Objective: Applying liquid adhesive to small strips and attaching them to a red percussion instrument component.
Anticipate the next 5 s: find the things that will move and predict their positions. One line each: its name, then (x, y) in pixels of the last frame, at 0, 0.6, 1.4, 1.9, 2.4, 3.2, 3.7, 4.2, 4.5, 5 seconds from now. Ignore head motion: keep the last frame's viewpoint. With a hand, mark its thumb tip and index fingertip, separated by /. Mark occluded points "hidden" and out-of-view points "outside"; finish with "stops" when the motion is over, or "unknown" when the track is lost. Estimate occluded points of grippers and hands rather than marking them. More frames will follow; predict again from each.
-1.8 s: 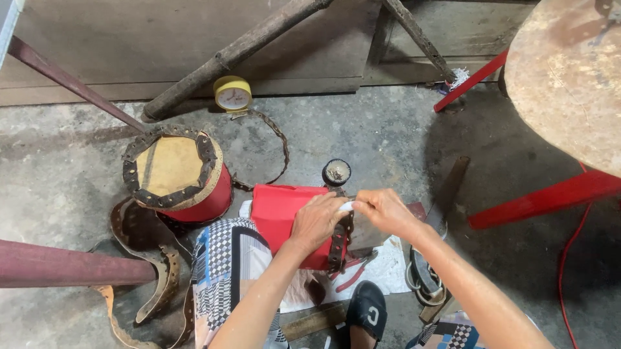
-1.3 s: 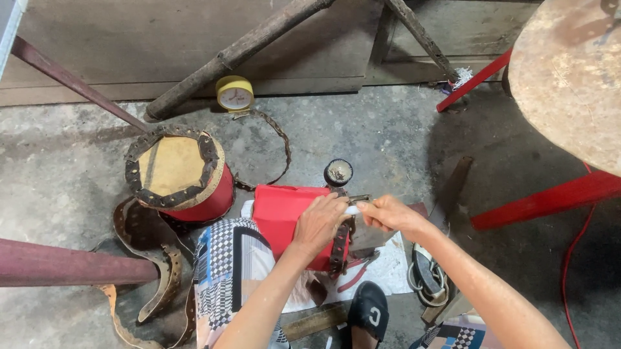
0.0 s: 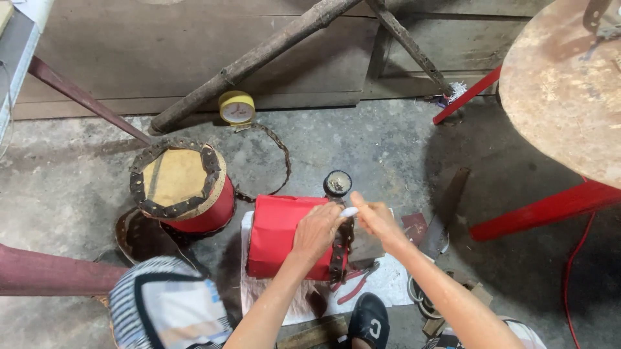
small white glue bottle: (348, 212) (349, 208) (418, 231) (376, 262) (393, 295) (396, 339) (384, 328) (372, 318) (366, 312) (374, 300)
white pointed glue cap: hidden (366, 202) (442, 235) (406, 261) hidden hidden hidden hidden hidden (398, 292)
left hand: (345, 220)/(342, 213) (340, 223)/(342, 207) (337, 212)/(348, 207) (364, 219)/(368, 217) (369, 280)/(377, 285) (394, 335)/(368, 337) (320, 344)/(334, 344) (368, 335)/(355, 346) (372, 300)/(373, 330) (372, 308)/(368, 306)
right hand: (350, 197)/(360, 223) (351, 197)/(361, 220) (419, 223)/(423, 252) (388, 252)/(403, 284) (409, 280)/(414, 299) outside/(401, 347) outside outside (375, 295)/(381, 289) (380, 298)/(387, 303)

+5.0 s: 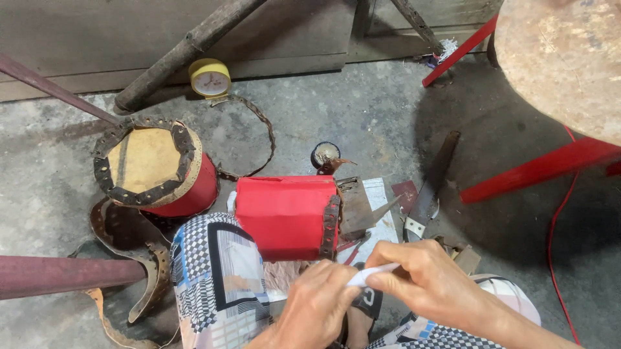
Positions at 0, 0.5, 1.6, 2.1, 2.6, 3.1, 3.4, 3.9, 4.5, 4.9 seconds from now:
small white glue bottle: (360, 278) (377, 288) (366, 296) (363, 287) (368, 284) (373, 283) (374, 281) (373, 278) (376, 294) (364, 248)
white pointed glue cap: (385, 269) (401, 282) (396, 287) (387, 287) (392, 280) (400, 274) (402, 267) (393, 259) (390, 264) (376, 230)
left hand: (358, 287)/(354, 285) (371, 297)/(373, 287) (373, 300)/(380, 290) (366, 293)/(373, 275) (371, 289)/(380, 267) (375, 292)/(386, 271) (377, 293)/(389, 275) (376, 290)/(377, 293) (374, 304)/(386, 305) (369, 254)/(354, 266)
right hand: (366, 276)/(374, 280) (367, 296)/(378, 278) (404, 290)/(392, 285) (388, 292)/(377, 284) (381, 287)/(380, 275) (393, 300)/(379, 266) (388, 296)/(379, 252) (376, 277)/(366, 268) (383, 283)/(360, 284) (374, 243)/(352, 249)

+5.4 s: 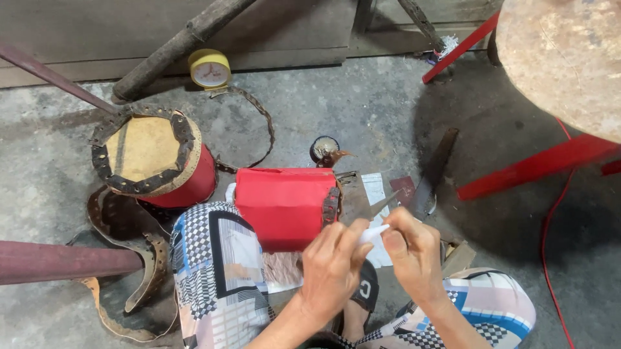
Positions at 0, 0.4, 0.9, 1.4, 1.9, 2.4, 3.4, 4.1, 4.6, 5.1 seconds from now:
small white glue bottle: (369, 236) (370, 263) (368, 279) (367, 272) (359, 265) (296, 221) (332, 214) (310, 209) stops
white pointed glue cap: (384, 229) (390, 246) (398, 272) (418, 238) (556, 229) (436, 224) hidden hidden hidden hidden
white 502 glue box: hidden hidden hidden hidden hidden hidden outside outside (460, 348) (433, 278)
left hand: (370, 242)/(364, 224) (378, 266)/(380, 258) (375, 284)/(381, 278) (374, 280)/(385, 267) (368, 274)/(376, 257) (301, 227)/(304, 211) (337, 222)/(338, 206) (321, 214)/(316, 202) stops
right hand: (383, 231)/(391, 244) (381, 246)/(401, 273) (406, 278)/(406, 278) (427, 225)/(419, 243) (565, 225)/(546, 234) (443, 229)/(439, 227) (382, 297)/(382, 289) outside outside (427, 291)/(437, 277)

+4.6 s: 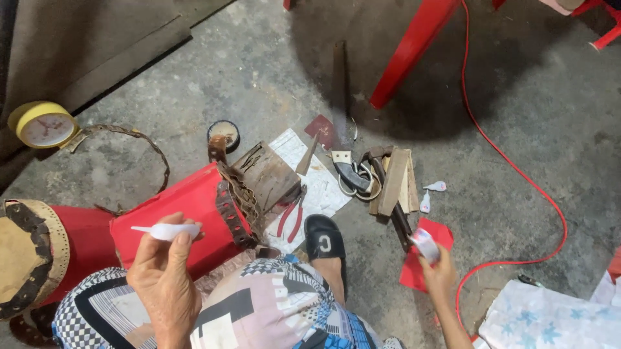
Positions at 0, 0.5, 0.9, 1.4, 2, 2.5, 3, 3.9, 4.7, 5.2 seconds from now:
small white glue bottle: (172, 232) (168, 232) (172, 231) (179, 233) (187, 227) (244, 211) (248, 207) (229, 219) (215, 207) (199, 207)
white 502 glue box: (425, 245) (366, 206) (377, 193) (360, 183) (322, 197) (259, 200) (234, 204) (185, 222) (332, 199) (456, 269)
left hand: (186, 232)/(178, 218) (181, 235)/(176, 222) (185, 234)/(180, 219) (195, 232)/(192, 221) (201, 228)/(204, 217) (274, 218)/(262, 207) (269, 216)/(258, 207) (259, 228)/(245, 229) (244, 215)/(239, 212) (222, 211)/(218, 198)
right hand: (420, 258)/(433, 245) (376, 214)/(380, 197) (374, 212)/(371, 191) (377, 198)/(357, 185) (360, 198)/(325, 206) (307, 185)/(279, 202) (288, 192)/(269, 207) (298, 216)/(295, 213) (378, 219)/(361, 220) (404, 238)/(401, 231)

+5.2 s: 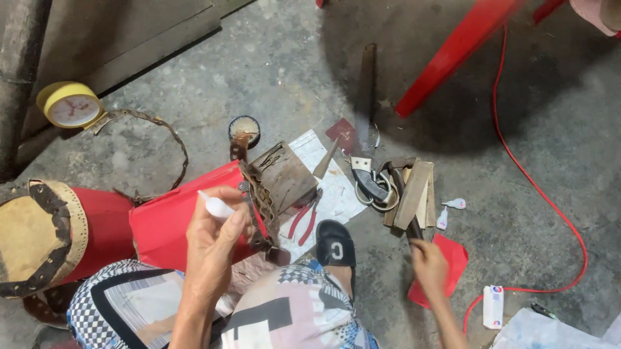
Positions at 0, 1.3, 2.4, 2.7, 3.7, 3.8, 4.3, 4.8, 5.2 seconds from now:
small white glue bottle: (217, 207) (149, 219) (176, 221) (201, 223) (206, 221) (207, 221) (205, 213) (213, 219) (218, 227)
large metal scissors: (376, 182) (376, 182) (376, 182) (376, 182) (370, 169) (367, 170) (376, 186) (376, 177) (361, 220)
left hand: (241, 212)/(237, 198) (176, 219)/(171, 209) (200, 221)/(195, 214) (221, 223)/(217, 215) (225, 222)/(225, 215) (224, 222)/(225, 215) (214, 215)/(219, 205) (219, 219)/(229, 213) (224, 222)/(232, 218)
right hand: (417, 249)/(414, 242) (380, 221)/(378, 220) (412, 261)/(418, 249) (401, 228)/(406, 220) (362, 189)/(371, 184) (370, 196)/(379, 189) (380, 193)/(384, 195) (371, 206)/(374, 191) (367, 237)/(371, 226)

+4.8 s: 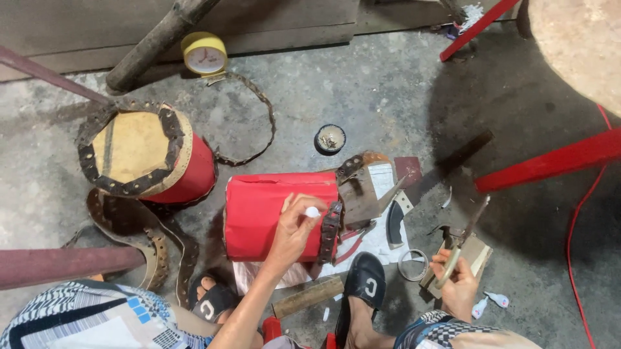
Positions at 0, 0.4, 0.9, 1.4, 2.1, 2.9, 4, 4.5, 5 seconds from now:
small white glue bottle: (311, 211) (311, 220) (314, 206) (310, 208) (314, 213) (323, 208) (367, 198) (347, 198) (348, 196)
large metal scissors: (462, 242) (407, 271) (399, 274) (401, 273) (401, 272) (376, 268) stops
left hand: (319, 214)/(325, 212) (320, 218)/(326, 218) (324, 214)/(331, 221) (315, 213)/(326, 203) (315, 215)/(327, 203) (329, 214)/(331, 200) (335, 220)/(324, 200) (330, 220)/(314, 198) (330, 218)/(314, 198)
right hand: (431, 264)/(440, 251) (400, 289)/(407, 280) (396, 300)/(406, 289) (397, 295)/(408, 290) (397, 296)/(407, 291) (328, 214)/(330, 193) (367, 205)/(370, 192) (346, 198)/(342, 194) (347, 197)/(344, 195)

